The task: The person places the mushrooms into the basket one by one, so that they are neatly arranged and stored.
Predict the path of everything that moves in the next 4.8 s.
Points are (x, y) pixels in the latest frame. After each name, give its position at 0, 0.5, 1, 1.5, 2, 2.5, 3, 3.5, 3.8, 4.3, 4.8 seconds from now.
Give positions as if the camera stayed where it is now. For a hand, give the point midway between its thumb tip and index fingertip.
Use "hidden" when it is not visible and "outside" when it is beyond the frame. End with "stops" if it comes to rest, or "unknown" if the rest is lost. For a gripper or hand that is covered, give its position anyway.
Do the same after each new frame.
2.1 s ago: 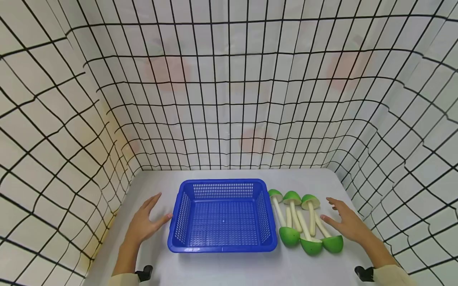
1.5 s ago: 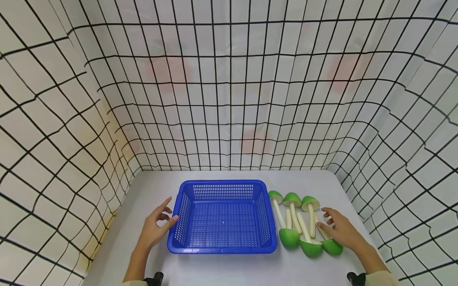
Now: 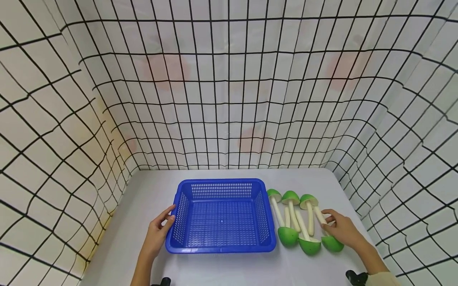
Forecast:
green-capped toy mushroom: (327, 230) (324, 224) (311, 217) (293, 212) (278, 208) (262, 205) (248, 206) (235, 209) (229, 211) (217, 216) (209, 217)
right hand: (323, 218) (321, 210) (311, 203) (294, 198) (279, 194) (263, 192) (249, 193) (237, 196) (231, 199) (219, 203) (212, 206)

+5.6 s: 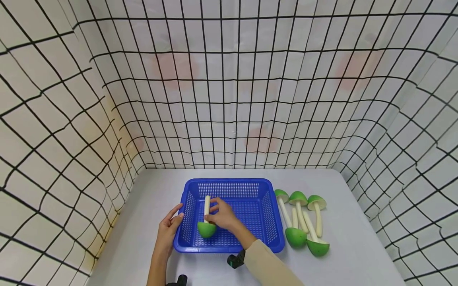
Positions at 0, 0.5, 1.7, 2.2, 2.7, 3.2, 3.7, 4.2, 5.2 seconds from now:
green-capped toy mushroom: (207, 219) (204, 224) (198, 223) stops
right hand: (210, 209) (207, 213) (206, 213) (214, 212) (224, 211) (235, 209) (254, 203) (272, 200) (304, 201)

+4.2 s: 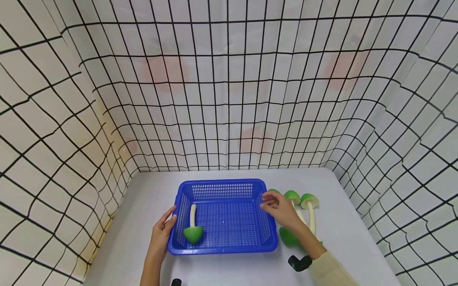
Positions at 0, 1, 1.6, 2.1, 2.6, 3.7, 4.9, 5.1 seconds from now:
green-capped toy mushroom: (311, 210) (311, 210) (311, 210) (311, 210) (311, 210) (314, 207) (307, 196) (304, 194)
right hand: (265, 199) (297, 200) (307, 206) (315, 214) (315, 218) (315, 217) (306, 205) (302, 204)

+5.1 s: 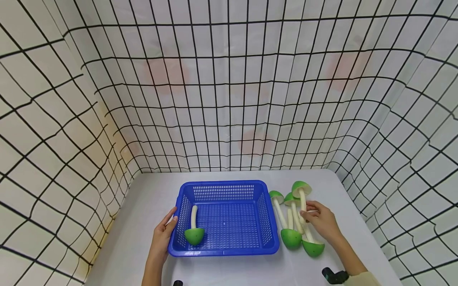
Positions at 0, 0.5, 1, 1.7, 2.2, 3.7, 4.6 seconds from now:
green-capped toy mushroom: (303, 197) (291, 193) (281, 191) (266, 191) (258, 192) (232, 198) (221, 203)
right hand: (304, 206) (293, 201) (283, 199) (269, 200) (260, 200) (235, 206) (224, 211)

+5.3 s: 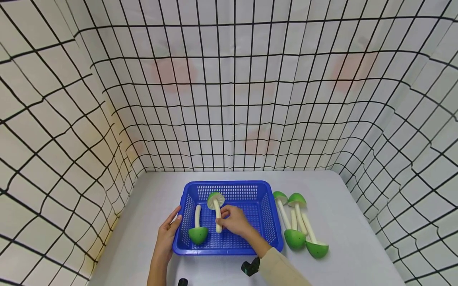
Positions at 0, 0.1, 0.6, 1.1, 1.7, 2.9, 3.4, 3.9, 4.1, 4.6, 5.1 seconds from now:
green-capped toy mushroom: (218, 208) (217, 209) (214, 211) (212, 213) stops
right hand: (220, 217) (220, 218) (217, 219) (216, 221) (215, 225) (222, 220) (232, 217) (243, 214) (246, 212) (260, 206) (275, 203)

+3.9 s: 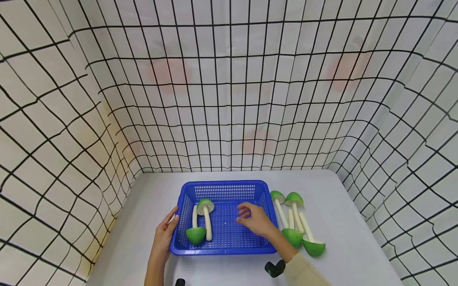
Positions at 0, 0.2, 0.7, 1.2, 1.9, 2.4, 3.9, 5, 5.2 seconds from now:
green-capped toy mushroom: (311, 237) (311, 237) (311, 237) (311, 237) (311, 237) (311, 237) (315, 236) (312, 221) (308, 218)
right hand: (240, 213) (244, 211) (257, 205) (272, 202) (292, 206) (305, 215) (313, 225) (311, 209) (307, 207)

